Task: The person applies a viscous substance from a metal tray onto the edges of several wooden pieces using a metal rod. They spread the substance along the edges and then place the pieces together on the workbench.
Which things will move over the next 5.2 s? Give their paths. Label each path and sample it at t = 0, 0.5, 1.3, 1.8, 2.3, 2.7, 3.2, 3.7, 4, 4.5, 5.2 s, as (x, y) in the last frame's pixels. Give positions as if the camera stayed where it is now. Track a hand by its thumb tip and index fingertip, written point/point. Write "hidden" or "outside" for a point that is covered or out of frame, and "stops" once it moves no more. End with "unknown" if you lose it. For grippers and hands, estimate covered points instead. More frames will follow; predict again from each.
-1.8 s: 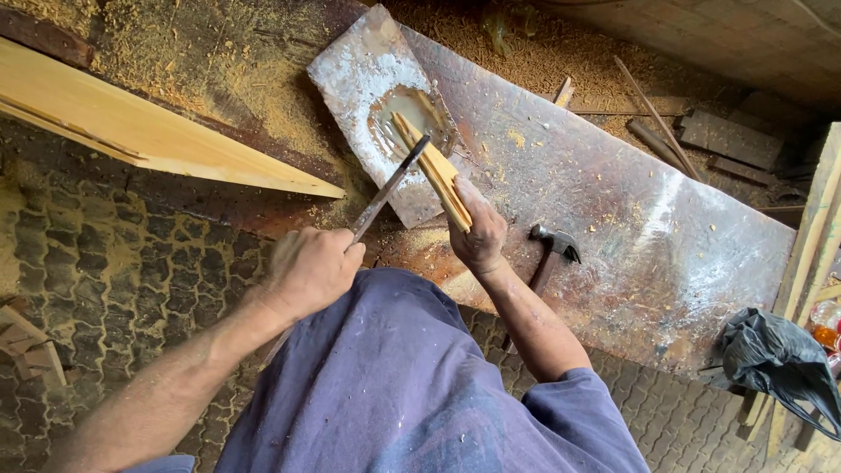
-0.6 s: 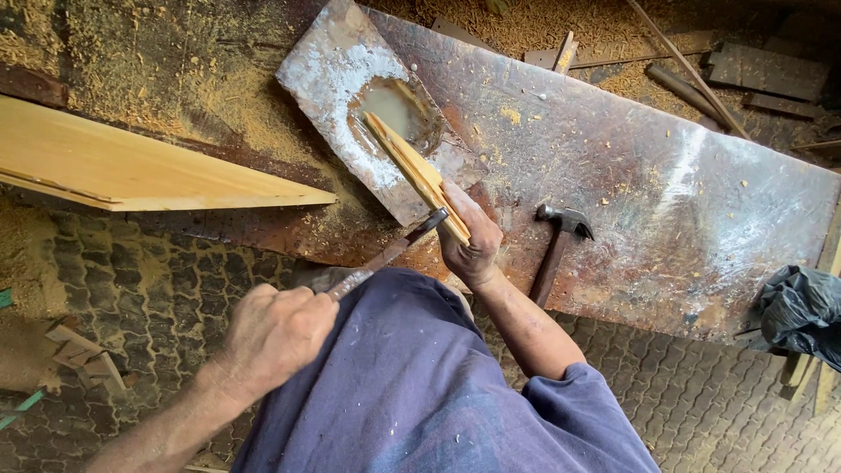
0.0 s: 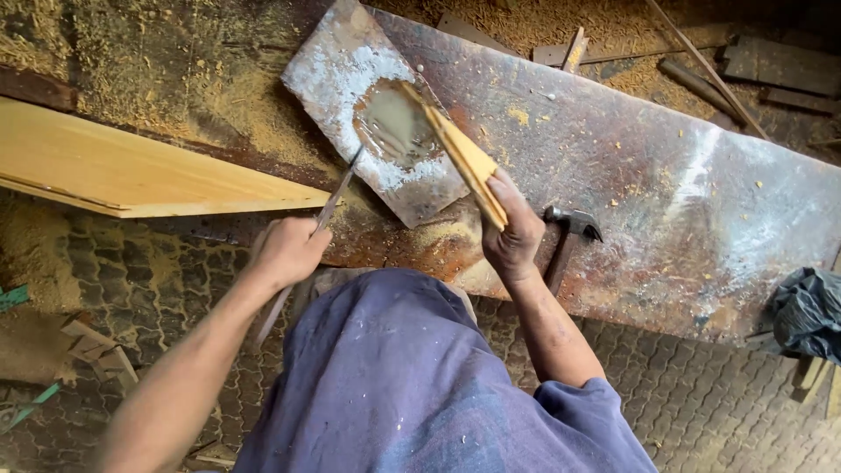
flat metal rod: (317, 230) (356, 227) (337, 232) (347, 259) (314, 187) (370, 185) (348, 204) (330, 236) stops
small triangular wooden piece: (469, 160) (465, 160) (446, 166) (443, 159) (453, 170) (475, 167) (399, 188) outside (37, 222) (63, 207) (77, 215)
large angled wooden panel: (118, 168) (118, 168) (118, 168) (118, 168) (118, 168) (118, 168) (118, 168) (118, 168) (118, 168) (118, 168) (161, 195)
left hand: (325, 230)/(312, 250) (359, 227)/(347, 249) (319, 251)/(306, 271) (336, 279)/(322, 294) (312, 203)/(299, 223) (368, 203)/(366, 214) (362, 240)/(360, 260) (218, 310)/(218, 321) (200, 299)/(199, 310) (206, 289)/(205, 301) (126, 183)/(57, 156)
right hand: (481, 196)/(491, 179) (481, 194)/(494, 176) (460, 198)/(462, 183) (460, 192)/(452, 180) (467, 201)/(472, 188) (505, 189)/(501, 179) (431, 172)/(413, 164) outside (34, 222)/(8, 196) (53, 204)/(30, 178) (74, 216)/(53, 192)

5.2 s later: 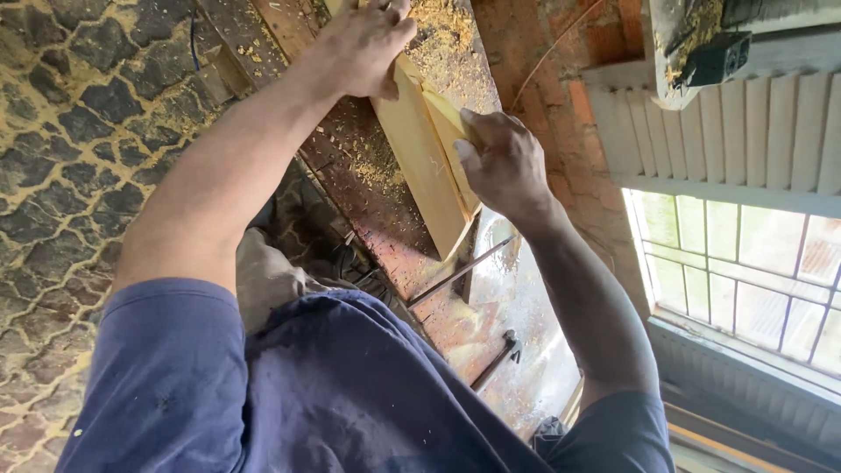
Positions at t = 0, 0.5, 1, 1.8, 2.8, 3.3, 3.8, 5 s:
small triangular wooden piece: (453, 138) (455, 139) (448, 150) (440, 154) (481, 153) (480, 147) (478, 141) (462, 109)
large angled wooden panel: (414, 138) (411, 147) (402, 158) (400, 174) (446, 150) (446, 150) (446, 150) (418, 86)
left hand: (391, 90)/(400, 23) (383, 94)/(391, 36) (388, 95)/(374, 61) (373, 98)/(373, 66) unknown
right hand: (461, 143)/(466, 111) (460, 158)/(482, 146) (452, 167)/(471, 155) (442, 169)/(465, 158) (463, 154)/(479, 166) (476, 126)/(479, 123) (465, 147)/(476, 150) (447, 204)/(460, 197)

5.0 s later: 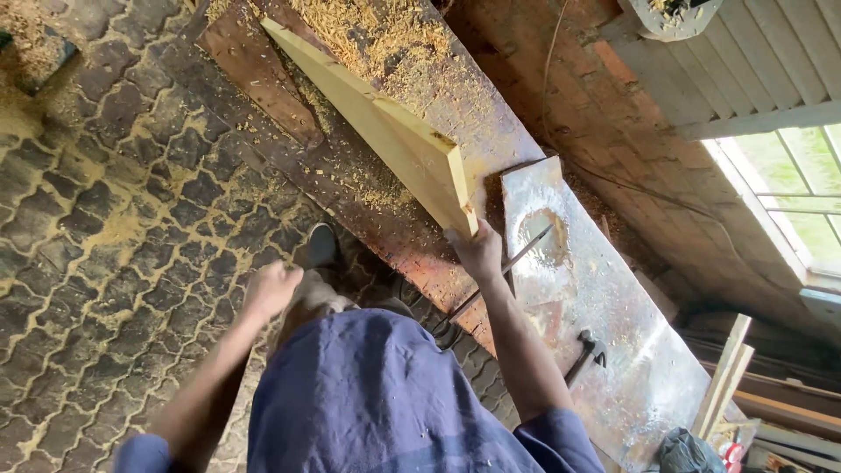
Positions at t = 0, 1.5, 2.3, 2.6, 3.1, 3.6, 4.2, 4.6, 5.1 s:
small triangular wooden piece: (431, 142) hidden (464, 214) hidden hidden hidden hidden (444, 226) (444, 226)
large angled wooden panel: (388, 138) (416, 181) (463, 214) (470, 237) (435, 217) (408, 186) (412, 192) (448, 187) (448, 187)
left hand: (299, 271)/(285, 286) (307, 222)/(287, 222) (436, 215)/(400, 186) (444, 229)/(422, 204) (397, 199)/(373, 165) (366, 155)/(347, 146) (334, 160)/(325, 108) (413, 306)/(399, 295) (470, 280)/(470, 277)
right hand: (448, 231)/(461, 219) (496, 332)/(507, 326) (494, 324)/(503, 312) (500, 327)/(515, 312) (482, 333)/(497, 322) (462, 327)/(479, 312) (453, 321)/(471, 301) (480, 327)/(486, 322) (544, 297)/(551, 296)

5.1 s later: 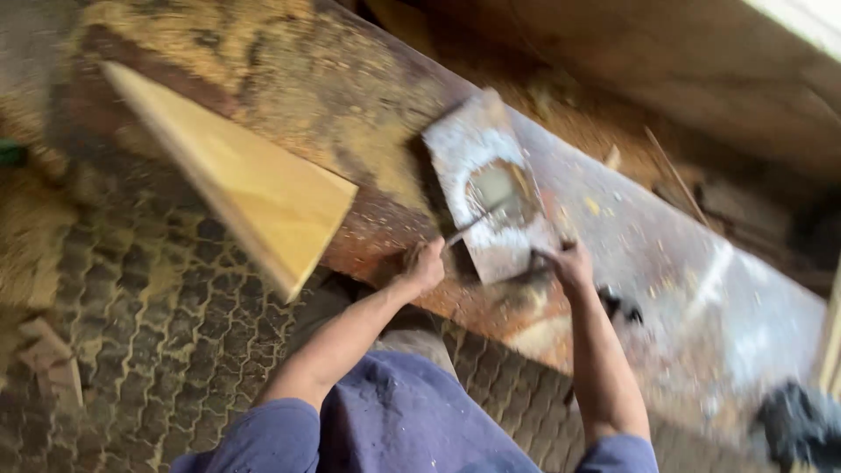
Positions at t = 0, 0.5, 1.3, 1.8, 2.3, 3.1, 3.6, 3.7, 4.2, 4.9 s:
flat metal rod: (453, 239) (382, 236) (262, 293) (112, 298) (228, 317) (256, 314) (228, 332) (206, 342) (182, 339) (242, 325)
rectangular metal glue tray: (493, 187) (447, 217) (477, 255) (500, 242) (484, 251) (450, 237) (421, 321) (412, 328) (322, 266) (286, 241)
left hand: (434, 253)/(435, 250) (374, 251)/(381, 247) (281, 297)/(281, 304) (147, 295)/(159, 305) (245, 326)/(240, 342) (270, 317)/(260, 326) (251, 331)/(241, 337) (231, 339)/(220, 347) (210, 347)/(203, 363) (267, 327)/(267, 344)
right hand: (532, 250)/(547, 248) (457, 275)/(464, 281) (484, 308)/(480, 306) (502, 326)/(500, 329) (491, 314)/(491, 327) (470, 324)/(481, 328) (423, 399)/(428, 393) (423, 409)/(431, 400) (373, 317)/(388, 289) (340, 213)/(346, 183)

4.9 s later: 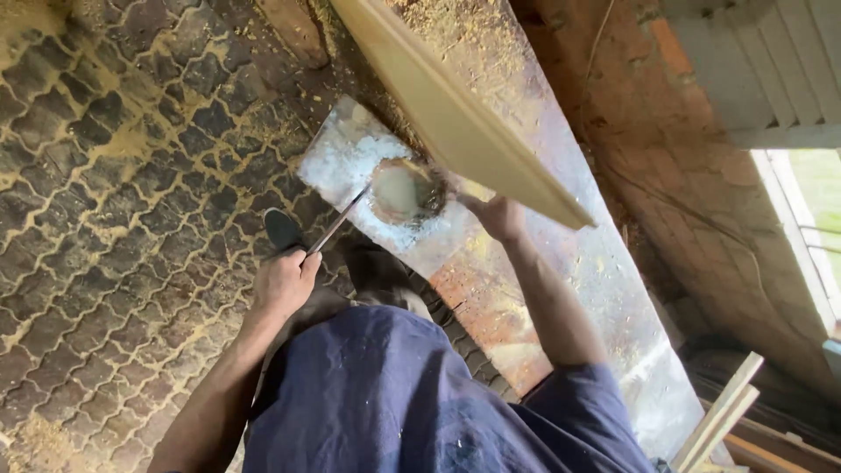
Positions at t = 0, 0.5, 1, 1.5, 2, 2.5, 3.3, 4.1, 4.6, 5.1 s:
flat metal rod: (319, 244) (333, 249) (330, 243) (353, 272) (356, 291) (332, 219) (282, 157) (342, 203) (385, 253) (420, 292)
large angled wooden panel: (460, 118) (446, 142) (479, 166) (505, 203) (488, 224) (490, 216) (481, 203) (494, 205) (506, 218) (501, 208)
rectangular metal glue tray: (390, 188) (393, 207) stops
left hand: (319, 254)/(304, 268) (334, 258)/(319, 272) (330, 250)/(318, 261) (346, 278)/(335, 295) (349, 304)/(347, 330) (331, 230)/(333, 254) (285, 155)/(291, 173) (345, 214)/(344, 237) (389, 267)/(379, 292) (423, 308)/(401, 328)
right hand: (461, 198)/(478, 176) (484, 235)/(521, 189) (553, 225)/(560, 218) (588, 274)/(597, 264) (581, 307)/(595, 276) (577, 309)/(587, 279) (581, 292)/(591, 260) (582, 293)/(593, 263) (578, 293)/(596, 265) (575, 286)/(591, 258)

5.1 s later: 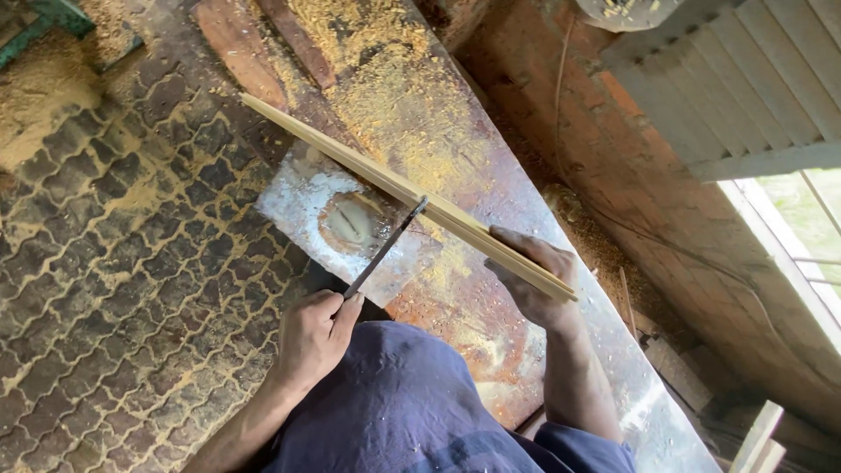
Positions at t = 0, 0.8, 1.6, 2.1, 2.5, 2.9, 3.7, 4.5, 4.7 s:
flat metal rod: (357, 284) (415, 313) (355, 344) (348, 359) (385, 419) (340, 293) (271, 202) (335, 322) (325, 323)
small triangular wooden piece: hidden (481, 210) (498, 194) (515, 193) (508, 192) (479, 182) hidden hidden hidden
large angled wooden panel: (407, 194) (429, 189) (445, 208) (455, 209) (453, 208) (428, 200) (428, 211) (433, 204) (438, 204)
left hand: (359, 297)/(342, 318) (413, 328)/(394, 345) (332, 364)/(312, 367) (312, 403)/(279, 425) (354, 456)/(323, 458) (326, 315)/(312, 326) (281, 210)/(283, 222) (333, 329)/(332, 347) (321, 332)/(322, 349)
right hand: (491, 261)/(499, 232) (498, 262)/(508, 229) (499, 305)/(506, 271) (494, 306)/(505, 272) (502, 297)/(505, 266) (502, 293)/(502, 263) (510, 275)/(519, 245) (536, 246)/(542, 231) (541, 246)/(547, 229)

